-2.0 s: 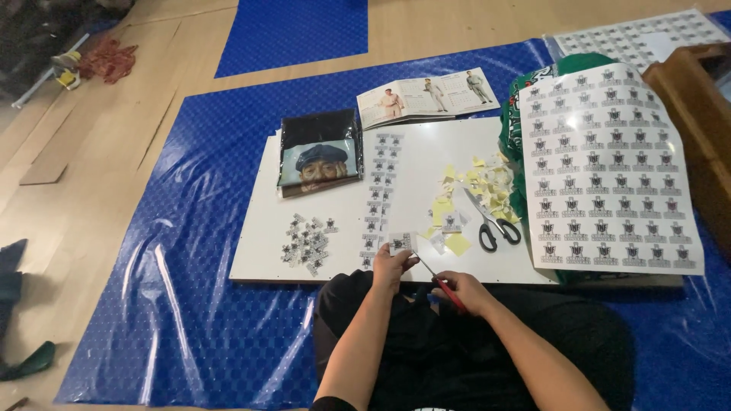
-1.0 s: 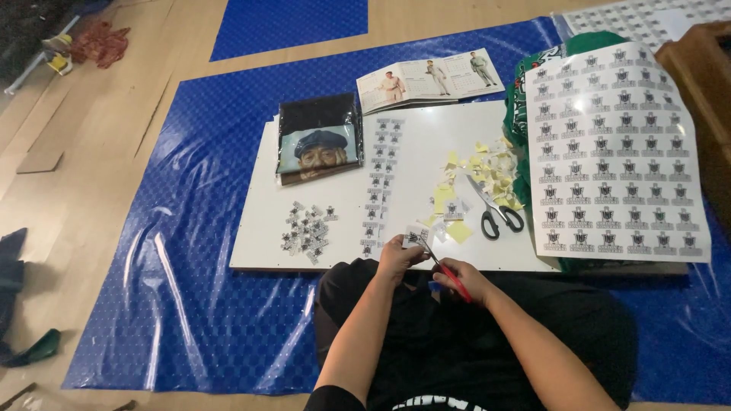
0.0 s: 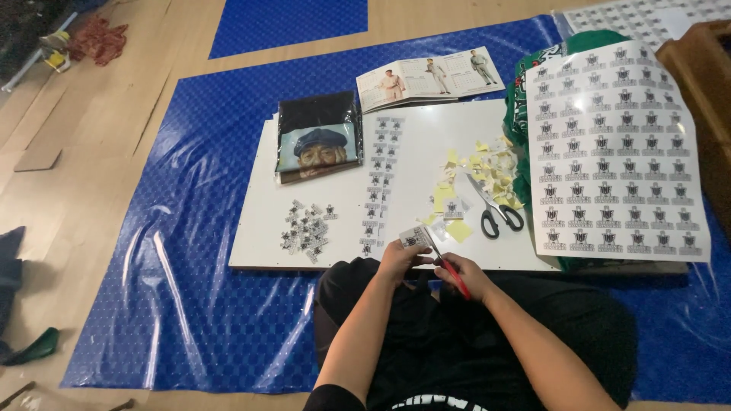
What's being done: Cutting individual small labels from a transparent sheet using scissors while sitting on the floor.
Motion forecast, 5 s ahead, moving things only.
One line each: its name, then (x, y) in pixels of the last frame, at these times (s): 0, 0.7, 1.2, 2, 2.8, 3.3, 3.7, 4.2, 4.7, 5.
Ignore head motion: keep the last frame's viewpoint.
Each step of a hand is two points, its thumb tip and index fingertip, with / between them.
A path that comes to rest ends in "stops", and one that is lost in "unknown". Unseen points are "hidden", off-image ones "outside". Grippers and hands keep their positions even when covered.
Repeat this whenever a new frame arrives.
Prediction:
red-handled scissors: (444, 263) (442, 265) (442, 265) (441, 263) (441, 266) (442, 267) (444, 265) (461, 245) (471, 242) (469, 241)
small transparent printed label: (413, 237) (412, 236) (413, 236) (413, 235) (416, 239) (417, 241) (417, 242) (437, 265) (441, 248) (441, 249)
left hand: (424, 249)/(421, 245) (423, 246)/(420, 245) (424, 244)/(421, 244) (424, 246)/(422, 245) (425, 250)/(424, 252) (428, 252)/(426, 251) (427, 252)/(425, 251) (441, 276)/(427, 273) (436, 259)/(433, 263) (437, 261)/(431, 263)
right hand: (434, 271)/(435, 267) (429, 271)/(431, 265) (428, 272)/(431, 264) (429, 273)/(434, 265) (427, 274)/(432, 266) (427, 273)/(433, 267) (430, 269)/(435, 263) (446, 261)/(451, 241) (452, 254)/(459, 237) (451, 251)/(459, 237)

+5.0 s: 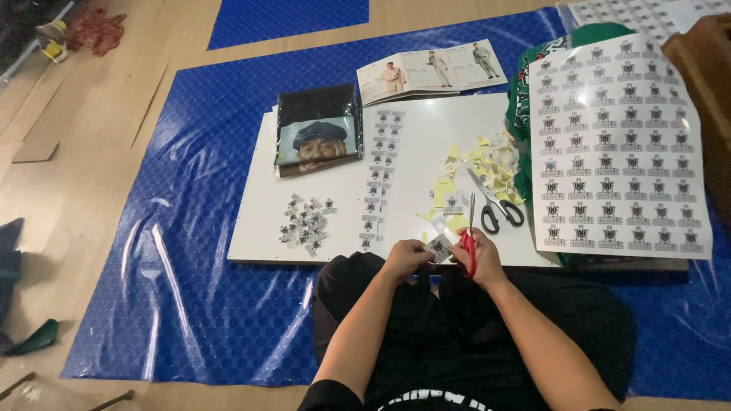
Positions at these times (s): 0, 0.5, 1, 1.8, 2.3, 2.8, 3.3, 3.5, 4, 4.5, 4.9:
red-handled scissors: (469, 239) (445, 261) stops
small transparent printed label: (441, 247) (416, 224) (420, 225) (421, 226) (419, 229) stops
left hand: (437, 259)/(431, 260) (413, 235)/(411, 237) (415, 236)/(411, 239) (418, 237)/(414, 240) (422, 240)/(415, 244) (422, 241)/(417, 243) (425, 242)/(422, 242) (422, 236)/(420, 238) (418, 233)/(420, 237) (424, 242)/(419, 236) (425, 242)/(422, 240)
right hand: (450, 248)/(459, 235) (428, 271)/(434, 260) (426, 270)/(431, 262) (428, 268)/(432, 262) (430, 266)/(433, 259) stops

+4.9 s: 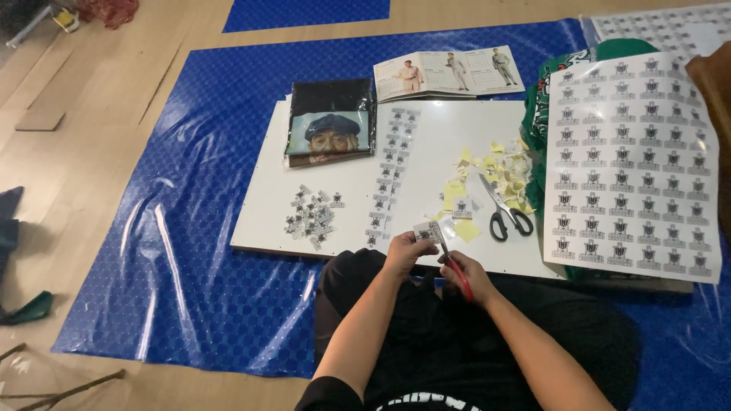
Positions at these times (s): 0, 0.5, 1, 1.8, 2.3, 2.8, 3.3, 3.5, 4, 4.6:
red-handled scissors: (451, 263) (453, 262) (451, 263) (454, 262) (455, 263) (458, 259) (475, 248) (475, 249) (473, 247) (456, 263)
small transparent printed label: (427, 233) (428, 235) (425, 233) (429, 239) (431, 241) (430, 241) (434, 240) (435, 242) (443, 243) (430, 230)
left hand: (432, 243)/(428, 240) (433, 246)/(431, 245) (431, 241)/(428, 242) (437, 251)/(431, 253) (442, 255)/(436, 257) (441, 251)/(435, 251) (441, 254)/(435, 255) (442, 255)/(436, 257) (441, 255)/(438, 256) (432, 241)/(429, 240)
right hand: (438, 269)/(438, 263) (442, 269)/(439, 264) (438, 272)/(438, 265) (443, 270)/(440, 264) (443, 271)/(440, 262) (443, 270)/(442, 257) (456, 256)/(462, 239) (455, 256)/(462, 238) (452, 256)/(459, 241) (440, 271)/(441, 260)

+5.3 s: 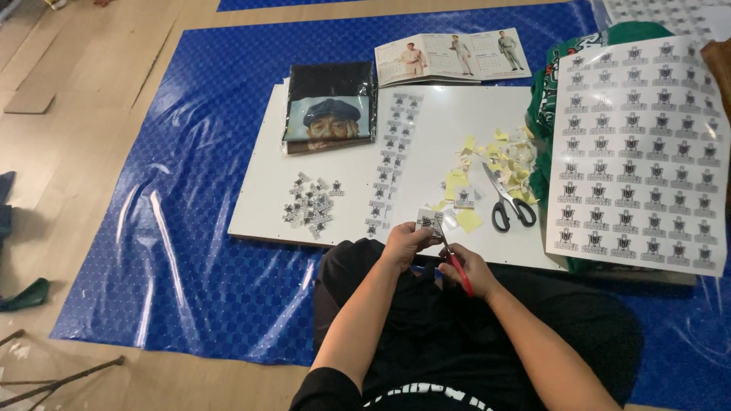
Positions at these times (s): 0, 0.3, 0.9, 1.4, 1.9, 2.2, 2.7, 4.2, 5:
left hand: (432, 232)/(428, 231) (433, 232)/(428, 231) (434, 232)/(429, 232) (435, 233)/(430, 231) (435, 234)/(431, 232) (438, 235)/(433, 231) (438, 236)/(435, 232) (446, 247)/(444, 243) (449, 252)/(442, 249)

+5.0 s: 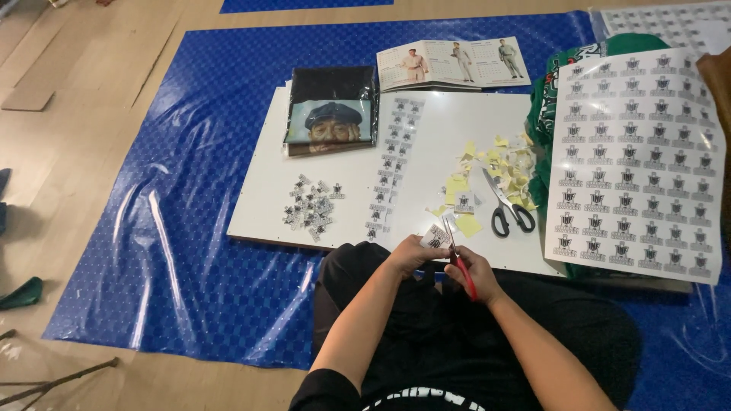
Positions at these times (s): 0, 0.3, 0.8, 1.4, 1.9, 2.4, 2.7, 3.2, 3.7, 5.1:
red-handled scissors: (458, 259) (458, 261) (479, 248) (481, 247) (473, 247) (475, 247) (471, 247) (455, 261) stops
left hand: (449, 257)/(442, 253) (455, 258)/(444, 259) (450, 257)/(439, 256) (450, 264)/(444, 257) (448, 252)/(444, 252) (445, 248)/(440, 249) (443, 247)/(438, 246) (432, 237)/(429, 237) stops
right hand: (443, 268)/(444, 256) (443, 269)/(446, 257) (460, 253)/(467, 237) (459, 253)/(469, 236) (457, 253)/(463, 240) (453, 253)/(462, 238) (451, 254)/(459, 239) (439, 268)/(443, 258) stops

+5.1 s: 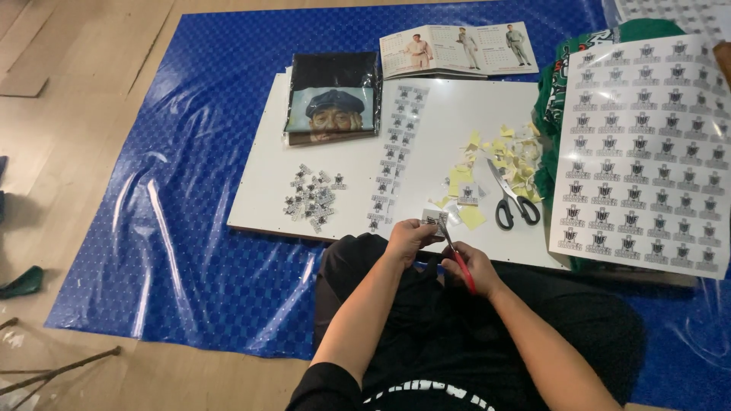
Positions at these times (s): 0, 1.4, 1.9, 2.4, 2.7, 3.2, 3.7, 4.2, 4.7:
small transparent printed label: (434, 220) (437, 223) (439, 224) (440, 225) (440, 225) (440, 227) (440, 230) stops
left hand: (438, 228)/(432, 229) (442, 231)/(438, 229) (444, 235)/(442, 230) (445, 239)/(444, 232) (447, 240)/(445, 234) (448, 242)/(443, 237) (453, 244)/(446, 243) (453, 249)/(447, 246) (451, 250)/(445, 245)

